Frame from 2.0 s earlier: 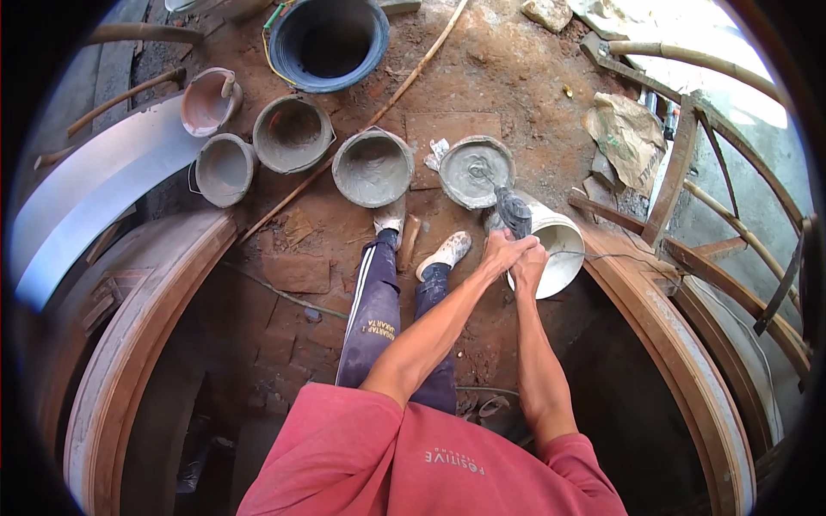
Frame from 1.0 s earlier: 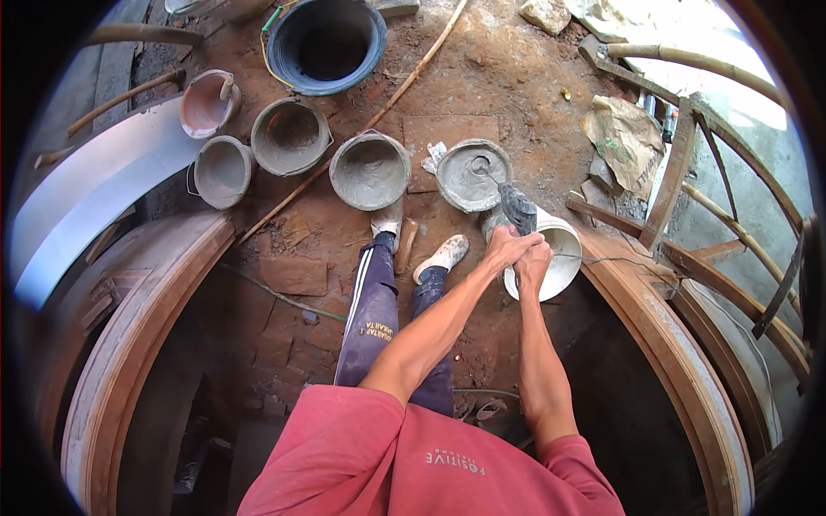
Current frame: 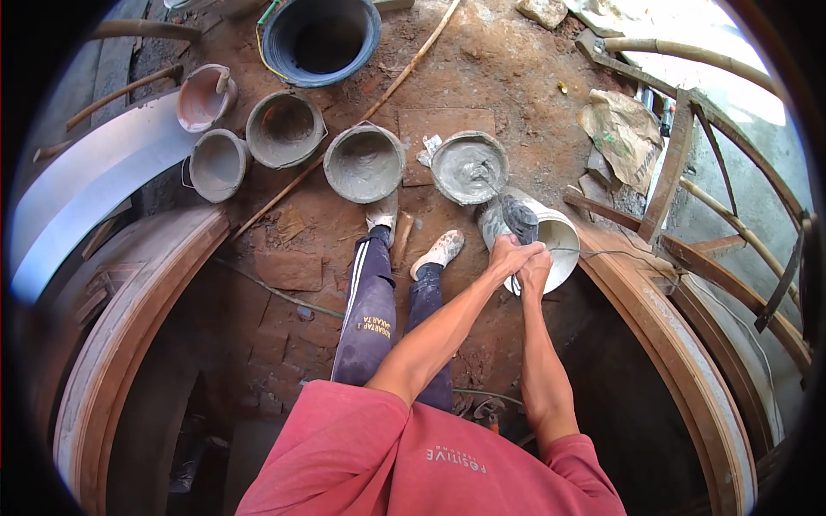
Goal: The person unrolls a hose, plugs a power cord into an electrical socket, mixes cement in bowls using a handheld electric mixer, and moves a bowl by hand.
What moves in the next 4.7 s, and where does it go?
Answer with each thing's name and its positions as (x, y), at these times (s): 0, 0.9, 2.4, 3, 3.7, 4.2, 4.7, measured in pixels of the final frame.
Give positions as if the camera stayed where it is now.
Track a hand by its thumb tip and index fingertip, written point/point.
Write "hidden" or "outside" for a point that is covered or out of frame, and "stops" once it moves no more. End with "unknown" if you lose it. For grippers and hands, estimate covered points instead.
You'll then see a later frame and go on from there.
handheld electric mixer: (519, 219) (499, 234) (486, 229) (494, 216) (510, 215) (516, 223) (515, 227)
left hand: (540, 244)/(519, 249) (528, 246)/(512, 255) (508, 241)/(493, 250) (512, 233)/(496, 242) (528, 233)/(509, 239) (531, 240)/(514, 244) (531, 244)/(512, 252)
right hand: (518, 237)/(527, 252) (509, 247)/(520, 255) (490, 241)/(499, 245) (493, 232)/(501, 237) (511, 233)/(516, 240) (514, 240)/(519, 247) (513, 247)/(519, 253)

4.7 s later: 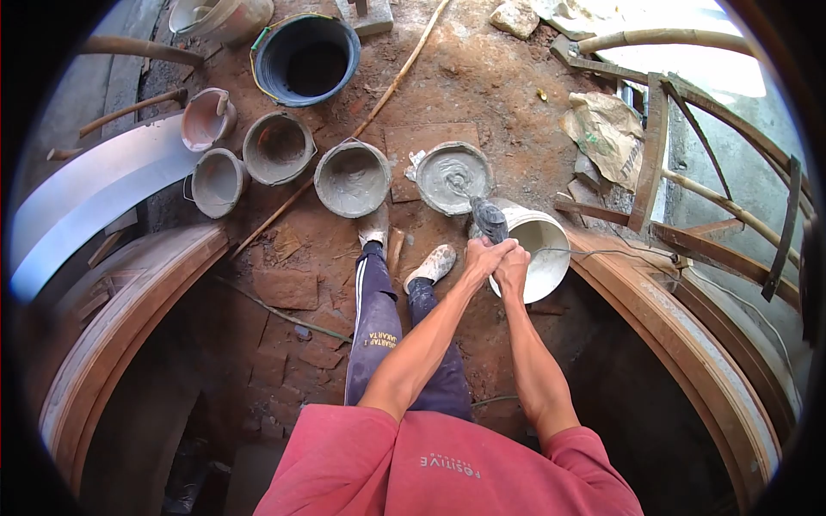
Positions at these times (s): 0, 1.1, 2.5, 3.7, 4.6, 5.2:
handheld electric mixer: (489, 219) (541, 241) (579, 337) (536, 233) (478, 214) (472, 218)
left hand: (511, 239)/(494, 250) (471, 274)/(476, 266) unknown
right hand: (494, 244)/(501, 251) (538, 257)/(546, 259) unknown

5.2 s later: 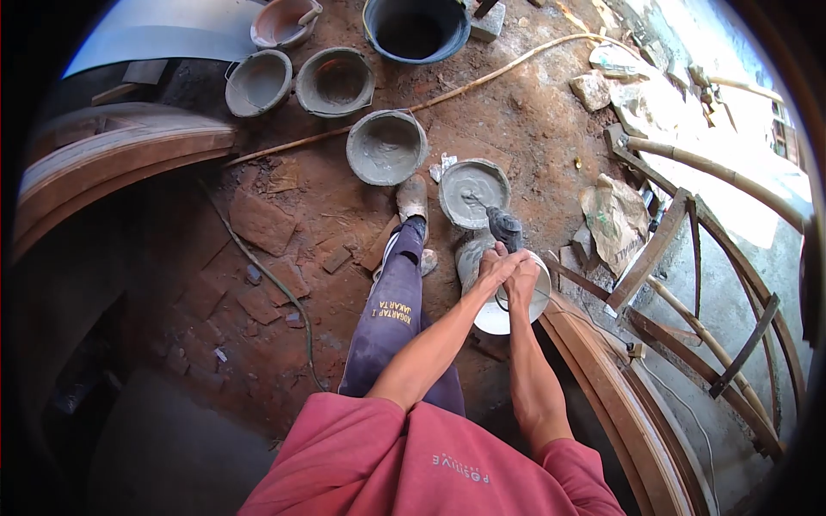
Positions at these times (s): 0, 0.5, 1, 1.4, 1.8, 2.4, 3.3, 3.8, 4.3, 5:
handheld electric mixer: (505, 228) (504, 229) (502, 227) (502, 226) (503, 227) (502, 226) (502, 235) (496, 239) (489, 234) (494, 218)

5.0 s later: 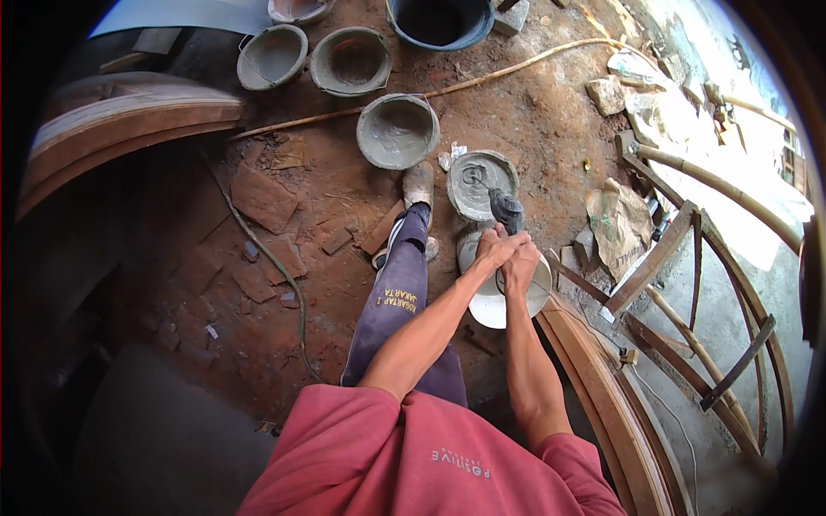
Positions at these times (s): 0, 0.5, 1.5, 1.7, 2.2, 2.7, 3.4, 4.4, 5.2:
handheld electric mixer: (506, 210) (520, 211) (528, 225) (526, 229) (519, 231) (508, 227) (514, 211) (531, 224) (520, 237)
left hand: (526, 235)/(507, 242) (537, 234)/(518, 241) (545, 250)/(523, 256) (541, 254)/(520, 261) (535, 254)/(515, 260) (527, 249)/(509, 259) (534, 236)/(515, 244) (549, 251)/(529, 257) (537, 261)/(519, 266)
right hand: (499, 227)/(512, 242) (512, 224)/(523, 242) (521, 237)/(531, 258) (520, 242)/(528, 261) (510, 243)/(524, 265) (501, 240)/(516, 261) (507, 226)/(520, 246) (524, 239)/(535, 258) (513, 250)/(525, 271)

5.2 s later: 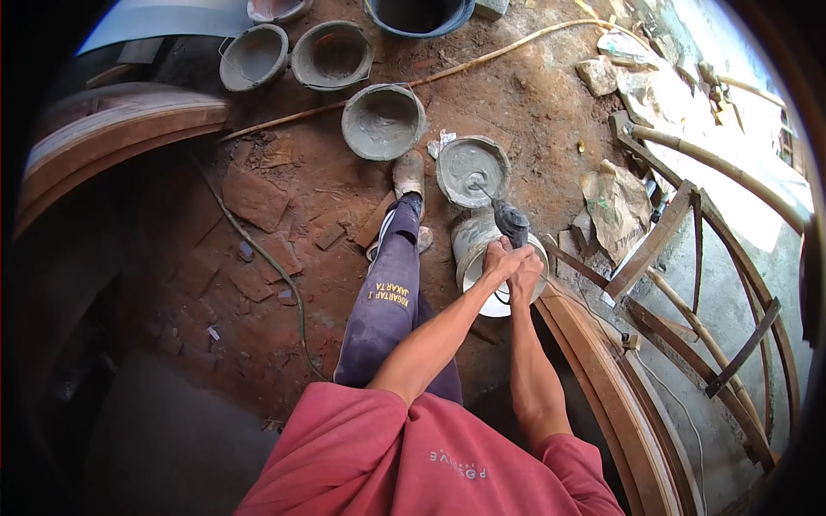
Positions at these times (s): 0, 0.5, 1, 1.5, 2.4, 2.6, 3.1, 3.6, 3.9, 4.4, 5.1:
handheld electric mixer: (511, 222) (504, 207) (507, 202) (508, 204) (504, 203) (503, 203) (504, 204) (522, 254) (507, 292) (423, 193) (376, 134)
left hand: (530, 246)/(512, 252) (523, 231)/(506, 239) (526, 226)/(510, 235) (529, 228)/(509, 237) (527, 229)/(506, 235) (526, 229)/(508, 237) (525, 227)/(509, 237) (538, 282)/(519, 285) (523, 331)/(508, 327) (406, 244)/(429, 260) (393, 146)/(406, 155)
right hand: (504, 236)/(518, 257) (496, 223)/(511, 242) (499, 217)/(515, 236) (500, 219)/(516, 237) (498, 219)/(513, 238) (497, 220)/(513, 240) (497, 220)/(514, 238) (518, 274)/(521, 287) (503, 318)/(505, 325) (419, 217)/(442, 231) (367, 151)/(399, 161)

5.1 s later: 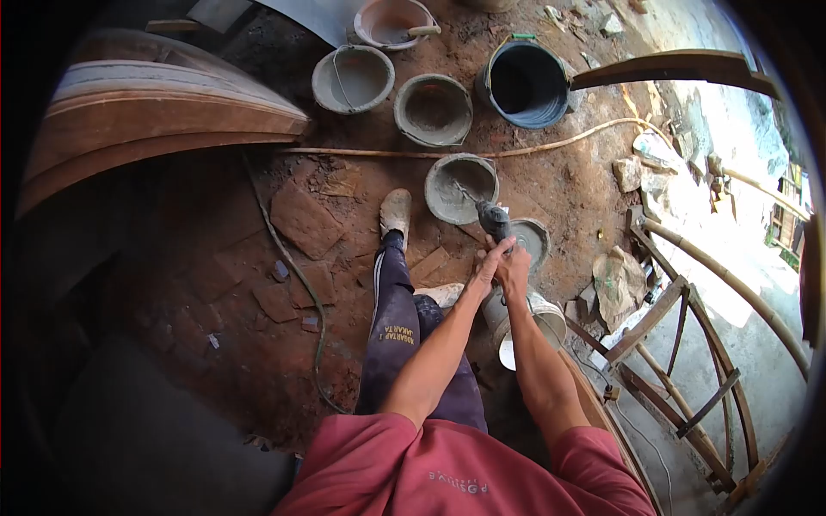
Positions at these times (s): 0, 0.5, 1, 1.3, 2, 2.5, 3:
handheld electric mixer: (493, 221) (479, 231) (453, 251) (462, 251) (430, 263) (428, 268) (422, 259)
left hand: (509, 239)/(509, 243) (497, 252)/(494, 251) (467, 266)/(468, 268) (465, 260)/(466, 264) (445, 283)/(446, 286) (444, 280)/(445, 282) (433, 271)/(432, 274)
right hand: (488, 236)/(504, 248) (483, 264)/(494, 257) (523, 325)/(521, 325) (531, 361)/(521, 359) (428, 152)/(444, 148) (347, 93)/(379, 96) (363, 97)/(368, 96)

